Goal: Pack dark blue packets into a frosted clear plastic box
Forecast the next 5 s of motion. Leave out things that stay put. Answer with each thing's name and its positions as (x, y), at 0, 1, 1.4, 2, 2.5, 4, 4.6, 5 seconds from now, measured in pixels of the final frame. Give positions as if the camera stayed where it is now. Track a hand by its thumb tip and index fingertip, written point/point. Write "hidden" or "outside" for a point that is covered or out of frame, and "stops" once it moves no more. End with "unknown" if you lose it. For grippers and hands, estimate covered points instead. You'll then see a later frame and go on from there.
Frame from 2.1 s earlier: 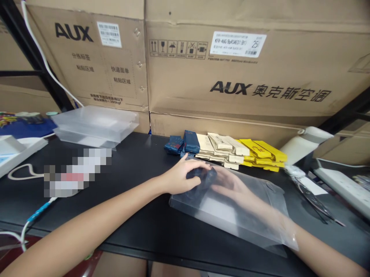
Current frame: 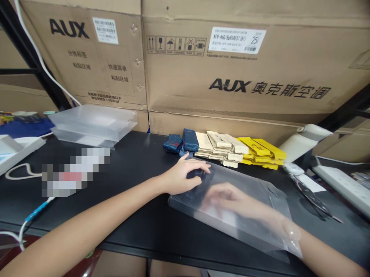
frosted clear plastic box: (228, 206) (228, 198) (229, 198) (229, 198) (230, 204) (230, 201) (230, 202) (230, 199)
dark blue packet: (201, 192) (202, 182) (203, 182) (205, 183) (204, 188) (207, 188) (201, 186) (201, 182)
left hand: (197, 179)/(210, 177) (188, 163)/(193, 154) (188, 163)/(194, 155) (189, 163)/(195, 155) stops
right hand: (210, 202)/(204, 206) (212, 181)/(207, 173) (213, 181)/(206, 169) (213, 181)/(205, 166) (215, 189)/(203, 171) (214, 184)/(204, 169) (214, 184)/(207, 180) (214, 180)/(206, 165)

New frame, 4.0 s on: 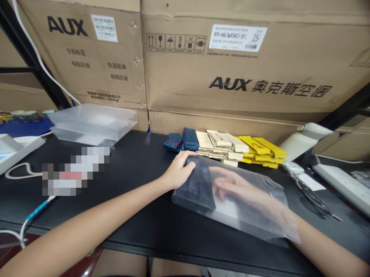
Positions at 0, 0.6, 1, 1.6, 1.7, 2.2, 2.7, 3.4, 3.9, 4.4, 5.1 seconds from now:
frosted clear plastic box: (230, 199) (230, 201) (230, 198) (230, 198) (229, 198) (229, 198) (229, 199) (213, 186) (210, 188) (208, 186) (194, 183)
dark blue packet: (208, 187) (201, 184) (201, 181) (201, 182) (201, 183) (208, 187) (200, 184) (187, 174) stops
left hand: (191, 163)/(198, 156) (191, 163)/(197, 156) (190, 163)/(197, 155) (191, 163)/(196, 155) (190, 163)/(196, 155) (191, 163)/(197, 156) (191, 163)/(197, 156) (184, 158)/(185, 153) (183, 158)/(184, 153) (165, 131)/(164, 133) (168, 141)/(164, 138)
right hand: (214, 183)/(205, 168) (214, 182)/(207, 179) (214, 179)/(206, 164) (216, 179)/(205, 165) (215, 180)/(205, 166) (214, 183)/(212, 182) (215, 183)/(206, 180) (224, 165)/(220, 165) (261, 158)/(263, 165) (246, 157)/(253, 166) (225, 161)/(230, 173)

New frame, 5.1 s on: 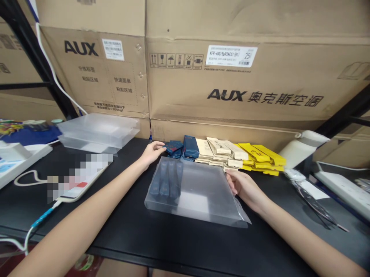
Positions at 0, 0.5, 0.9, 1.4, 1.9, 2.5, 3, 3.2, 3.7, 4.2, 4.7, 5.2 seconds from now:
frosted clear plastic box: (194, 191) (194, 191) (194, 191) (194, 191) (190, 189) (187, 187) (187, 187) (187, 187) (188, 191) (189, 191) (189, 187) (188, 186)
dark blue packet: (173, 145) (166, 137) (200, 149) (215, 185) (237, 171) (233, 181) (232, 182) (231, 182) (232, 188) (245, 197) (239, 185) (224, 183)
left hand: (168, 149)/(165, 146) (156, 136)/(155, 135) (185, 144)/(184, 143) (203, 177)/(204, 168) (199, 189)/(206, 172) (193, 179)/(202, 170) (194, 178)/(200, 170) (194, 179)/(199, 171) stops
right hand: (224, 169)/(229, 180) (234, 165)/(242, 179) (238, 166)/(241, 166) (224, 184)/(220, 181) (236, 162)/(237, 161) (227, 173)/(226, 173) (230, 186)/(222, 176) (228, 183)/(222, 175) (229, 194)/(219, 185) (232, 185)/(228, 182) (237, 175)/(227, 170) (228, 176)/(223, 171)

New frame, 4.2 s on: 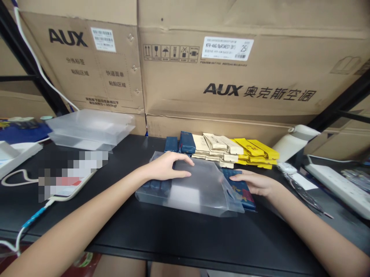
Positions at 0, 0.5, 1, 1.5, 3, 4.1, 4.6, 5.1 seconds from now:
frosted clear plastic box: (185, 185) (185, 181) (184, 181) (185, 185) (201, 186) (216, 200) stops
dark blue packet: (240, 190) (234, 178) (220, 177) (227, 194) (211, 188) (209, 197) (209, 191) (202, 188)
left hand: (190, 175)/(195, 167) (189, 175)/(193, 167) (190, 174)/(194, 167) (191, 175)/(194, 168) (192, 165)/(191, 165) (189, 176)/(199, 168) stops
right hand: (227, 179)/(223, 176) (232, 169)/(222, 165) (224, 171)/(218, 166) (227, 188)/(220, 182) (214, 182)/(204, 177) (216, 195)/(208, 191) (208, 195)/(204, 185) (207, 193)/(202, 173)

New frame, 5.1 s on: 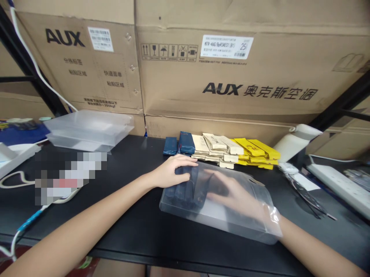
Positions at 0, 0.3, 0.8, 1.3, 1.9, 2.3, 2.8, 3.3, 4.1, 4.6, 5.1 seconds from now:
right hand: (206, 194)/(201, 174) (204, 197)/(198, 175) (203, 211)/(196, 174) (201, 208)/(198, 172) (203, 202)/(200, 169) (203, 212)/(195, 182) (203, 213)/(197, 188) (203, 211)/(201, 194) (203, 208)/(206, 194) (204, 204)/(203, 193) (204, 204)/(199, 187)

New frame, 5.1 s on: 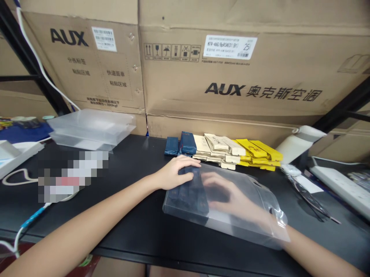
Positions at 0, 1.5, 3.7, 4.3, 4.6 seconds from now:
dark blue packet: (172, 144) (172, 144) (172, 144) (171, 142) (166, 134)
left hand: (193, 175)/(203, 169) (193, 172)/(201, 167) (171, 153)/(176, 151) (167, 145)/(171, 146) (162, 141)/(167, 139)

